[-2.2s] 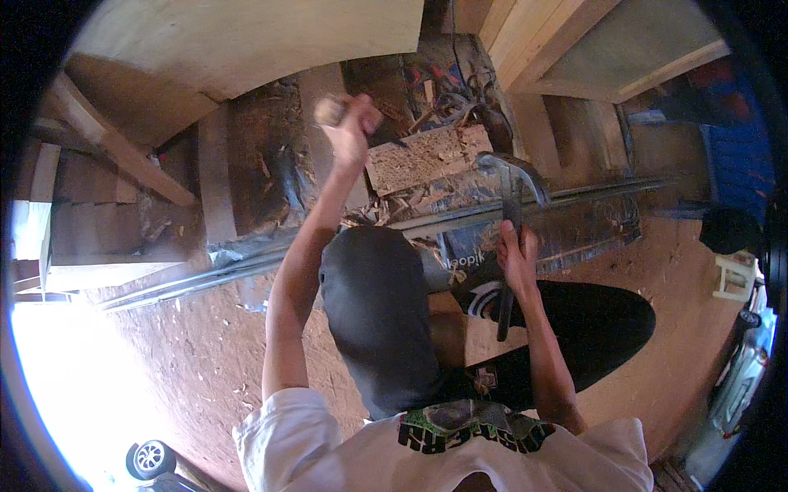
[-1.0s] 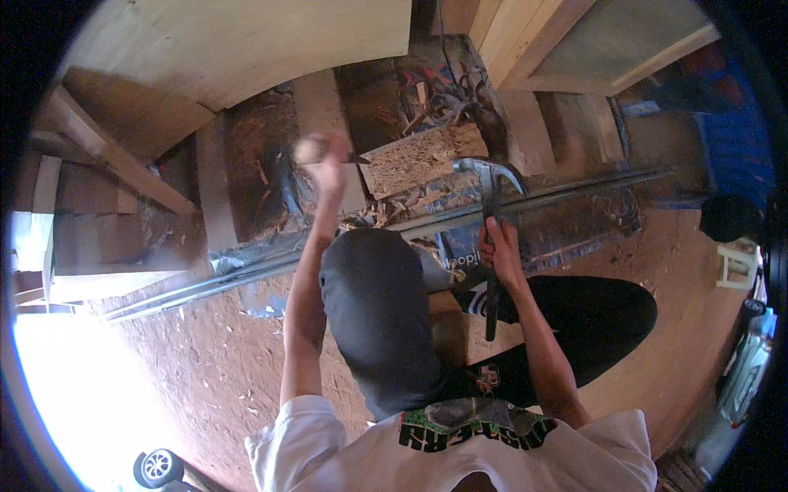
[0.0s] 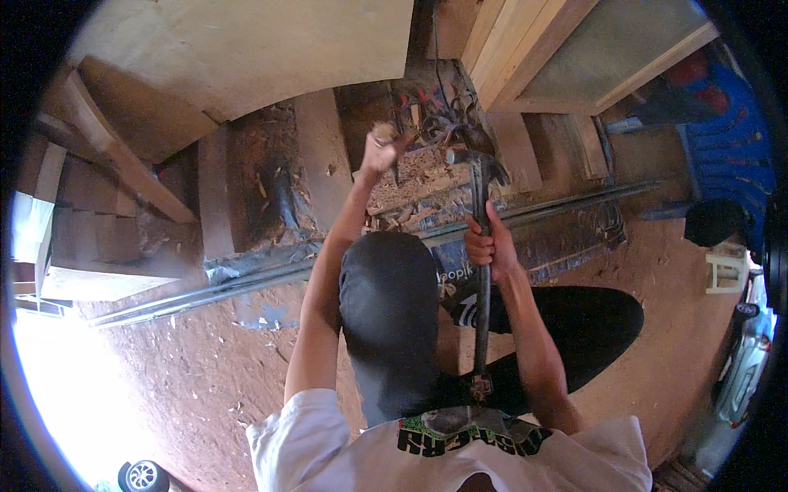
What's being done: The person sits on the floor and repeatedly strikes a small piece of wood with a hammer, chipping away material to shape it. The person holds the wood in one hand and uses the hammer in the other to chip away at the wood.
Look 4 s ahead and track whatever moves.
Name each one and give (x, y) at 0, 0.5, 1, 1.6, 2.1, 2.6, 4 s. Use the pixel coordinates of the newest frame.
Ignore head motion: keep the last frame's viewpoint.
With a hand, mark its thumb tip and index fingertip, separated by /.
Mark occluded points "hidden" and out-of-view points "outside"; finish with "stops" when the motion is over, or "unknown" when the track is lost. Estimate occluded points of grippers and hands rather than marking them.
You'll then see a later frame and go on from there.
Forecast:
steel claw hammer: (481, 221) (490, 231) (519, 200) (475, 210) (479, 220) (553, 199) (508, 228)
wooden-handled chisel: (388, 145) (347, 158) (395, 159) (354, 158) (361, 161) (423, 172) (399, 180)
left hand: (405, 135)/(399, 138) (360, 133)/(353, 150) (412, 155)/(405, 161) (361, 143)/(354, 152) (385, 146)/(375, 157) (439, 180)/(431, 166) (408, 167)/(386, 157)
right hand: (487, 203)/(478, 229) (494, 224)/(488, 249) (522, 206)/(511, 231) (477, 202)/(471, 230) (480, 211)/(475, 234) (525, 208)/(512, 214) (510, 221)/(501, 246)

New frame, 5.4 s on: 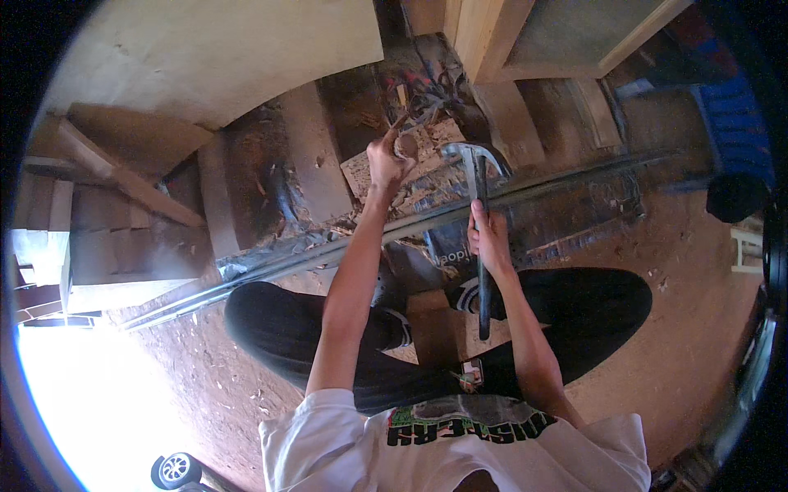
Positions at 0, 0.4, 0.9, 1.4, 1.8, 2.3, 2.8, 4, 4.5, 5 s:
steel claw hammer: (479, 204) (536, 206) (477, 196) (499, 193) (472, 182) (484, 211) (488, 214) (489, 219) (517, 186) (485, 201)
wooden-handled chisel: (403, 150) (403, 155) (390, 144) (402, 143) (407, 145) (371, 134) (395, 139) (291, 143) (429, 148) (403, 145)
left hand: (408, 148)/(392, 143) (416, 156)/(402, 144) (387, 140)/(378, 138) (408, 138)/(403, 137) (419, 141)/(411, 131) (382, 129)/(378, 133) (409, 135)/(400, 139) (283, 124)/(288, 130) (429, 150)/(423, 140) (406, 143)/(402, 142)
right hand: (474, 201)/(474, 224) (523, 212)/(499, 220) (480, 190)/(471, 215) (499, 179)/(486, 182) (462, 181)/(468, 178) (489, 195)/(474, 207) (489, 194)/(475, 206) (488, 198)/(481, 213) (515, 188)/(502, 201) (480, 192)/(477, 207)

